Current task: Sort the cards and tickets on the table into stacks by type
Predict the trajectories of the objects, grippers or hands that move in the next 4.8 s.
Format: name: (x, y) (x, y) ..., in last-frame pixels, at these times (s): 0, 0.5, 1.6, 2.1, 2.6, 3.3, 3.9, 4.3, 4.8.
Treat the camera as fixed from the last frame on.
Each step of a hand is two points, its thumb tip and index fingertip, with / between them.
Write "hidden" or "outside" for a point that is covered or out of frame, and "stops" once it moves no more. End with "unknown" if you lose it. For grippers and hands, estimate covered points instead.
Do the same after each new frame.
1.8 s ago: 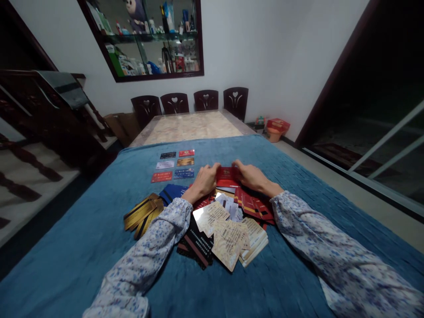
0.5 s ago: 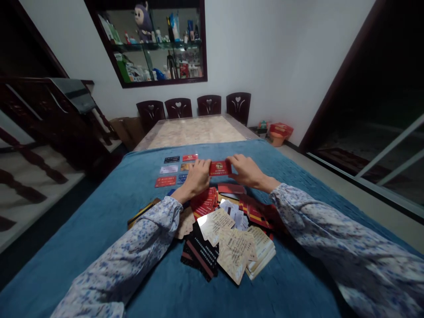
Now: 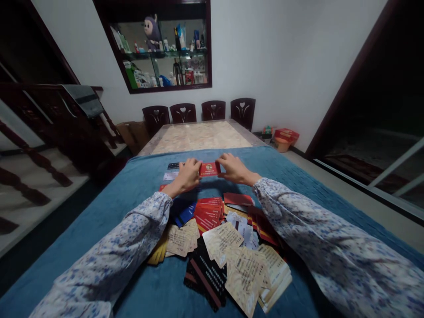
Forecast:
red card with gold emblem: (209, 169) (199, 163) (194, 163) stops
left hand: (198, 178)/(203, 166) (191, 172)/(193, 166) (186, 170)/(190, 168) (186, 169)/(189, 167) (188, 171)/(191, 167) (182, 164)/(187, 160) (182, 163)/(188, 160) (197, 168)/(203, 166) (225, 180)/(233, 177)
right hand: (219, 175)/(216, 166) (207, 170)/(206, 163) (201, 168)/(201, 165) (201, 169)/(201, 166) (201, 170)/(201, 166) (203, 163)/(202, 159) (212, 160)/(210, 162) (224, 163)/(220, 165) (246, 169)/(241, 170)

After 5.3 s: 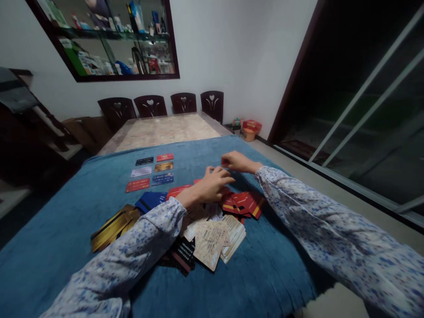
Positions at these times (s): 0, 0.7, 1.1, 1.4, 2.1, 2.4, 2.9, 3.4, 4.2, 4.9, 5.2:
red card with white lettering: hidden (243, 187) (224, 174) (218, 172) (212, 173) (211, 173) (210, 174) (210, 174) (207, 170) stops
left hand: (228, 190)/(237, 185) (244, 207)/(250, 200) (227, 187)/(229, 178) (216, 182)/(217, 180) (205, 178)/(208, 179) (205, 177)/(207, 179) (204, 177)/(205, 180) (204, 178)/(205, 181) (196, 170)/(202, 169) stops
right hand: (226, 165)/(222, 168) (226, 165)/(224, 167) (224, 169)/(222, 170) (228, 175)/(218, 175) (219, 174)/(215, 174) (217, 175)/(214, 174) (215, 176)/(212, 176) (215, 177)/(212, 176) (218, 170)/(211, 169) (218, 170)/(212, 166) (218, 170)/(211, 165)

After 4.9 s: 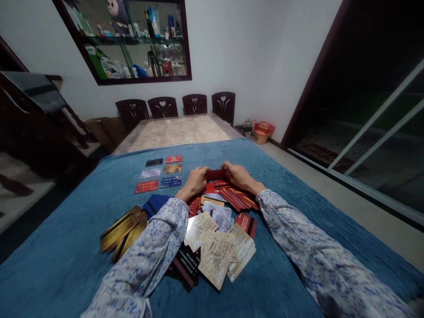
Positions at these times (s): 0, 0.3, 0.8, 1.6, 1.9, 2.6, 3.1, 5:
red card with white lettering: (216, 174) (215, 174) (215, 172) (213, 168) (208, 166) (196, 157) (192, 157) (192, 157)
left hand: (203, 176)/(209, 173) (203, 175)/(208, 171) (202, 174)/(208, 168) (202, 175)/(204, 166) (197, 174)/(200, 166) (187, 165)/(189, 160) (185, 163)/(187, 158) (185, 163)/(187, 162)
right hand: (227, 175)/(220, 170) (227, 175)/(220, 169) (226, 176)/(219, 166) (223, 173)/(216, 163) (217, 171)/(211, 162) (203, 163)/(202, 159) (199, 161)/(198, 157) (199, 160)/(198, 157)

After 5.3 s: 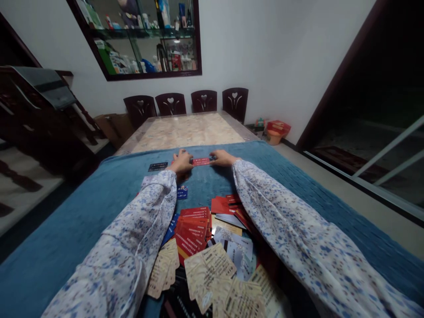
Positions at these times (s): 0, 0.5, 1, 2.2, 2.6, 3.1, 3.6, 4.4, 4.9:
red card with white lettering: hidden (238, 197) (238, 197) (235, 196) (233, 196) (232, 197) (234, 197) (231, 193) (226, 190)
left hand: (191, 167)/(194, 162) (199, 166)/(203, 161) (212, 180)/(217, 171) (227, 202)/(229, 206) (226, 202)/(227, 206) (226, 202)/(224, 207) (229, 202)/(226, 208) (218, 194)/(221, 199) (213, 191)/(220, 186)
right hand: (210, 164)/(209, 158) (223, 160)/(220, 160) (232, 173)/(230, 175) (241, 196)/(237, 194) (239, 199)/(235, 196) (239, 205)/(237, 200) (241, 202)/(237, 200) (238, 189)/(232, 192) (237, 188)/(231, 185)

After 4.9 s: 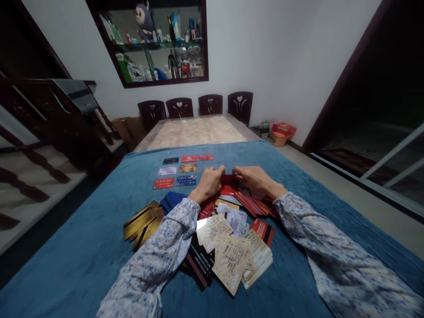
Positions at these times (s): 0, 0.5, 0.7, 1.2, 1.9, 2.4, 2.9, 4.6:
red card with white lettering: (229, 179) (228, 177) (228, 176) (228, 175) (227, 173) (227, 174) (218, 165) (207, 156)
left hand: (217, 179)/(223, 175) (215, 181)/(222, 173) (216, 180)/(221, 174) (216, 180)/(221, 173) (216, 179)/(220, 169) (216, 180)/(220, 172) (208, 172)/(212, 164) (199, 162)/(201, 161)
right hand: (238, 177)/(232, 175) (238, 182)/(231, 172) (237, 183)/(230, 172) (237, 182)/(230, 170) (236, 179)/(231, 168) (237, 180)/(231, 169) (228, 171)/(224, 163) (214, 161)/(213, 158)

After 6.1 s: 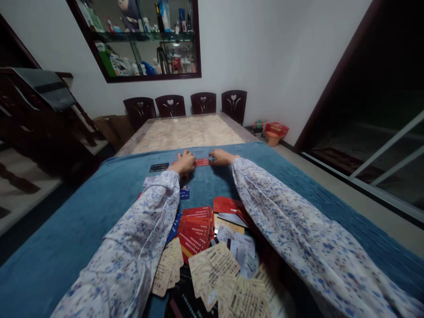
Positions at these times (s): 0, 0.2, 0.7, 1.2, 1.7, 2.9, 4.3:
red card with dark stripe: hidden hidden (262, 207) (262, 207) (264, 206) (250, 201) (230, 189)
left hand: (192, 167)/(195, 166) (195, 166)/(198, 165) (208, 175)/(210, 180) (234, 195)/(233, 199) (259, 218)/(264, 208) (241, 207)/(239, 213) (217, 190)/(224, 184)
right hand: (210, 163)/(208, 158) (215, 162)/(212, 159) (237, 170)/(232, 171) (256, 187)/(255, 190) (271, 207)/(268, 207) (261, 208)/(253, 207) (244, 191)/(237, 185)

